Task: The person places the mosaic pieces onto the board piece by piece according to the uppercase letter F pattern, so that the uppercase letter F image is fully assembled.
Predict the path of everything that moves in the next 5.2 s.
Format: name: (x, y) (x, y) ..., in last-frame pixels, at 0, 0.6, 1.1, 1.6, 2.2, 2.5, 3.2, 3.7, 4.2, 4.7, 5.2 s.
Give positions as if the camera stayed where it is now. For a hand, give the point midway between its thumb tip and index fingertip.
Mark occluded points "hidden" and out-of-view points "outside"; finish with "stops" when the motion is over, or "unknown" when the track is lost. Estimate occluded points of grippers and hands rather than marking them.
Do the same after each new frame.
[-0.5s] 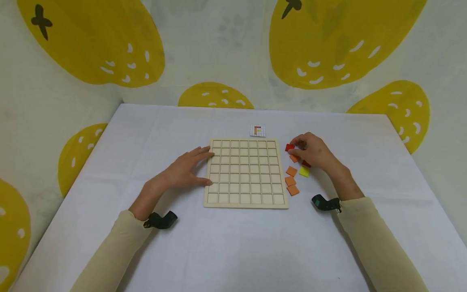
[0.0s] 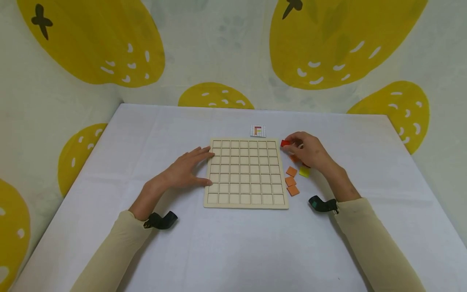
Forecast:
red square tile: (285, 144) (276, 143) (266, 144) (260, 146) (254, 146) (250, 147) (240, 150) (235, 150) stops
right hand: (290, 145) (281, 144) (271, 146) (263, 148) (258, 148) (254, 149) (243, 152) (239, 152) (238, 153) (243, 151) (257, 147)

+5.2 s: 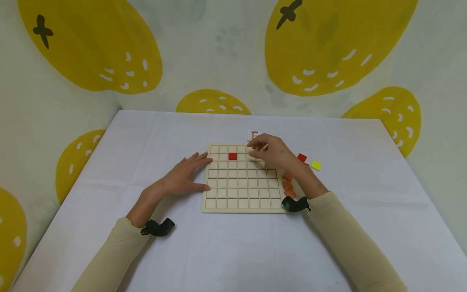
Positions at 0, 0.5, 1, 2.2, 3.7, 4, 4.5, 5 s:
right hand: (254, 151) (267, 150) (276, 151) (294, 152) (309, 155) (306, 158) (304, 159) (300, 155)

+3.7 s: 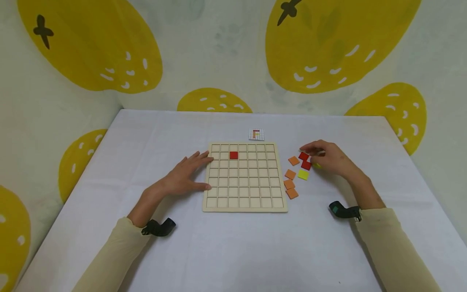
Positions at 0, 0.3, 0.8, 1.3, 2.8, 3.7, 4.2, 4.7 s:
red square tile: (304, 157) (303, 156) (300, 156) (296, 152) (271, 150) (256, 153) (250, 154) (246, 156)
right hand: (311, 154) (308, 156) (306, 158) (302, 154) (275, 152) (259, 156) (253, 156) (249, 158)

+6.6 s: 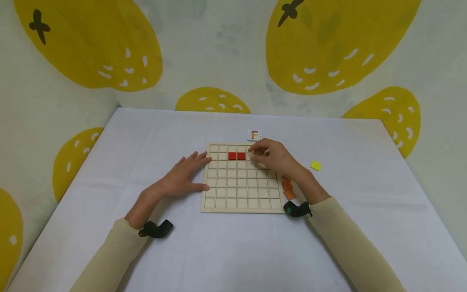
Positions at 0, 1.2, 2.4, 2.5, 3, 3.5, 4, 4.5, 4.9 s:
right hand: (254, 156) (276, 156) (290, 161) (291, 161) (295, 164) (304, 166) (307, 170) stops

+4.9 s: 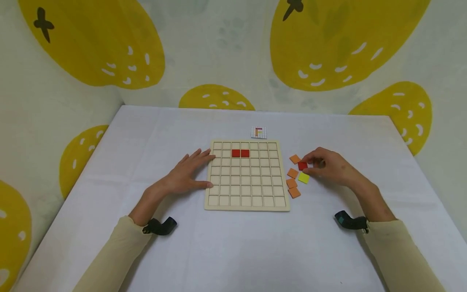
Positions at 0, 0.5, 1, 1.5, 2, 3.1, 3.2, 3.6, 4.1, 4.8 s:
red square tile: (303, 165) (298, 159) (289, 156) (279, 156) (271, 154) (258, 154) stops
right hand: (310, 168) (305, 162) (294, 159) (284, 157) (276, 156) (262, 156) (261, 155) (259, 155) (259, 154) (267, 154)

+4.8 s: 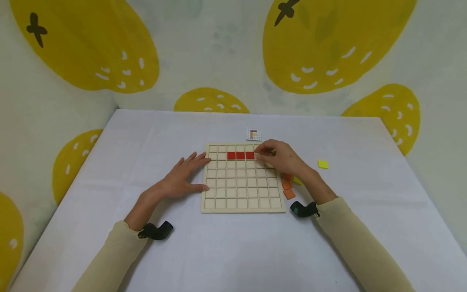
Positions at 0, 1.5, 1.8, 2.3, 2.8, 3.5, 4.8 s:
orange square tile: hidden (289, 161) (289, 161) (289, 161) (289, 161) (286, 159) (259, 154)
right hand: (261, 156) (290, 163) (291, 169) (295, 165) (293, 161) (293, 159) (263, 155)

